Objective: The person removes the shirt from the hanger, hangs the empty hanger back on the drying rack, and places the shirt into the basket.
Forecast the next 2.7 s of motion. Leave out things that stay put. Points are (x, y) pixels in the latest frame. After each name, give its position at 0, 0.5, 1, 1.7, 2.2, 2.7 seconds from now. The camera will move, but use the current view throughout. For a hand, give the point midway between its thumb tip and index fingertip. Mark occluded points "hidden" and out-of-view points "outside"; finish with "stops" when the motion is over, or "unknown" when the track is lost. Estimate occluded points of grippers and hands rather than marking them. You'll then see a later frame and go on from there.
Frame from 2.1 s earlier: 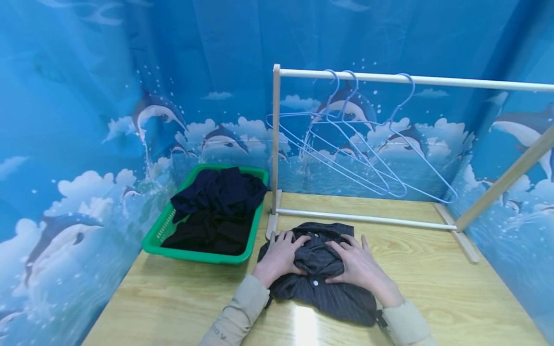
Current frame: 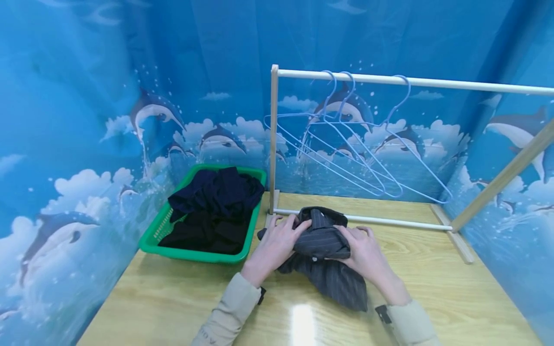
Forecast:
dark gray pinstriped shirt: (320, 253) (316, 248) (284, 230) (205, 199) (203, 219) (199, 219)
left hand: (302, 236) (294, 227) (263, 213) (186, 183) (183, 217) (178, 215)
right hand: (330, 243) (324, 236) (294, 217) (222, 193) (218, 229) (219, 228)

